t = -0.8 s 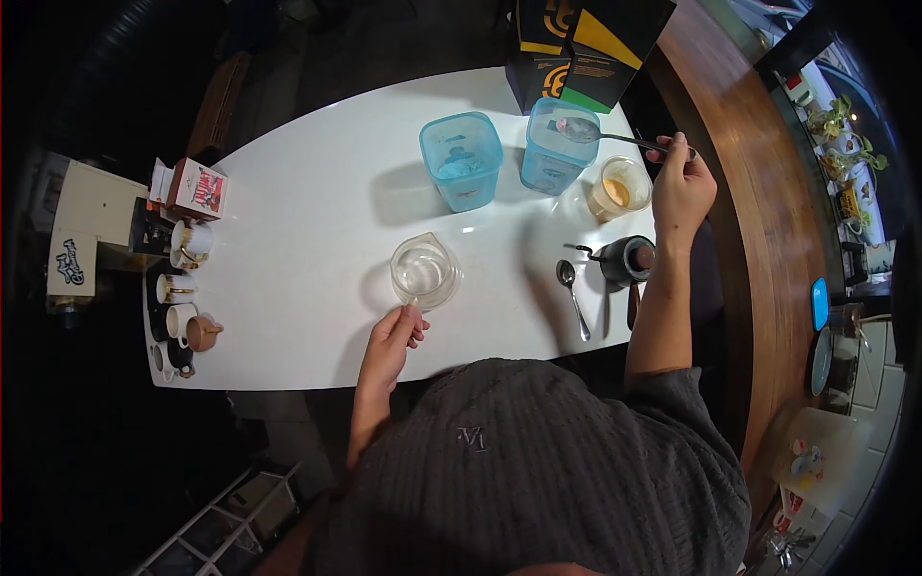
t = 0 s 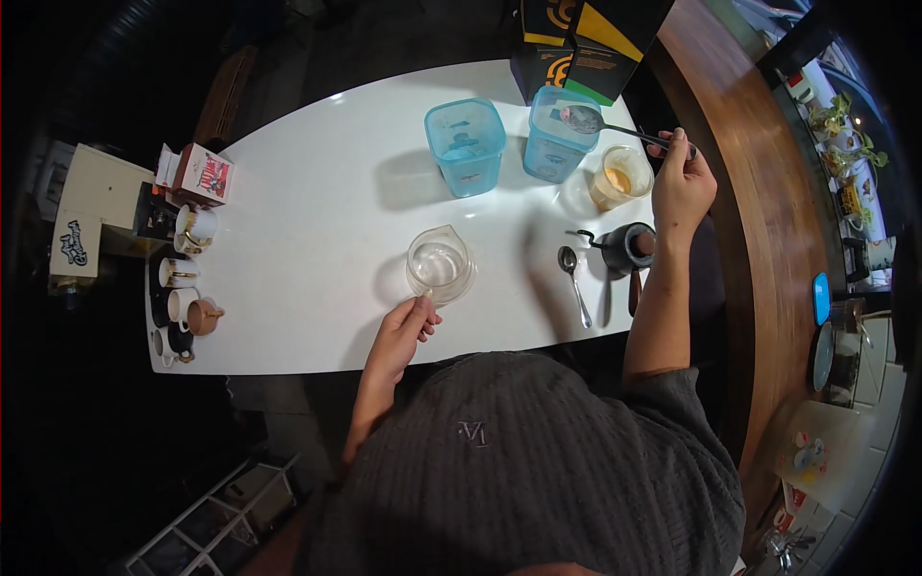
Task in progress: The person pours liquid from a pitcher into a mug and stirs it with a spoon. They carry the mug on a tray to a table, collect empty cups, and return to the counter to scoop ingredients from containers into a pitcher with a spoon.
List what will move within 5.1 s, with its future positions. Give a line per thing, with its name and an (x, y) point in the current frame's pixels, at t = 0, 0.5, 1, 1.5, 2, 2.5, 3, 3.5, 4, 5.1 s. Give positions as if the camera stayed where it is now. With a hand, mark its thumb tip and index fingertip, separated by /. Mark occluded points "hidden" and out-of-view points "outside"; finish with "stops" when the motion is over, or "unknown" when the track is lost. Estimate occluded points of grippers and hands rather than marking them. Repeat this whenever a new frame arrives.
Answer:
clear glass pitcher: (439, 264) (448, 245) (429, 245) (389, 282) (375, 286) (383, 279) (387, 272) (389, 277) (399, 252) (380, 283)
long black-handled serving spoon: (625, 131) (616, 156) (523, 184) (469, 139) (473, 139) (499, 123) (516, 113) (518, 115) (501, 170) (473, 140)
left hand: (422, 298)/(433, 321) (432, 279)/(441, 303) (417, 286)/(428, 307) (380, 328)/(396, 336) (370, 331)/(385, 345) (375, 325)/(392, 338) (377, 317)/(396, 335) (379, 322)/(400, 335) (390, 291)/(408, 312) (376, 333)/(391, 327)
right hand: (679, 133)/(663, 135) (700, 166)/(671, 166) (601, 239)/(589, 221) (473, 118)/(479, 119) (473, 116)/(483, 129) (536, 88)/(529, 106) (562, 89)/(551, 99) (566, 93)/(555, 102) (588, 164)/(560, 166) (472, 115)/(481, 126)

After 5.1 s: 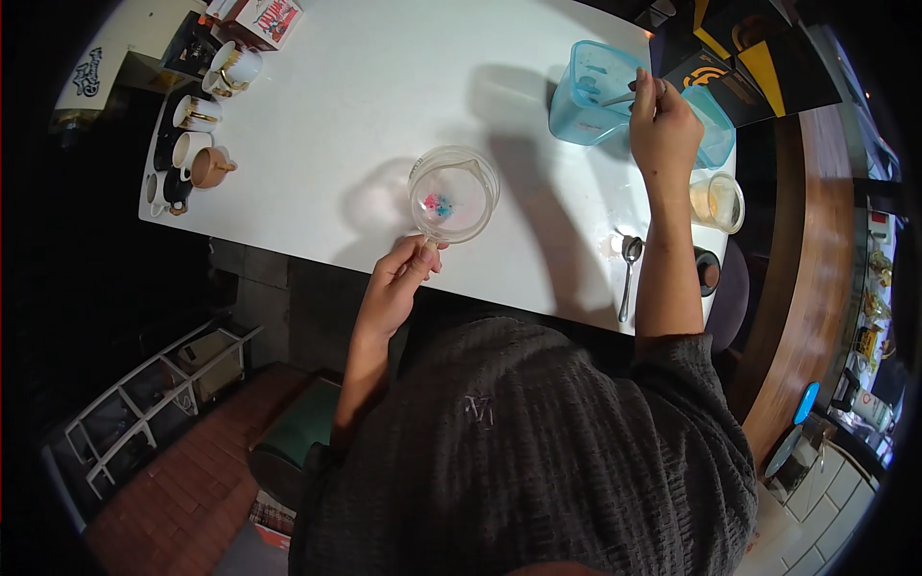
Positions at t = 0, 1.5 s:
long black-handled serving spoon: (627, 98) (659, 104)
right hand: (642, 75)/(639, 89) (709, 94)/(689, 103)

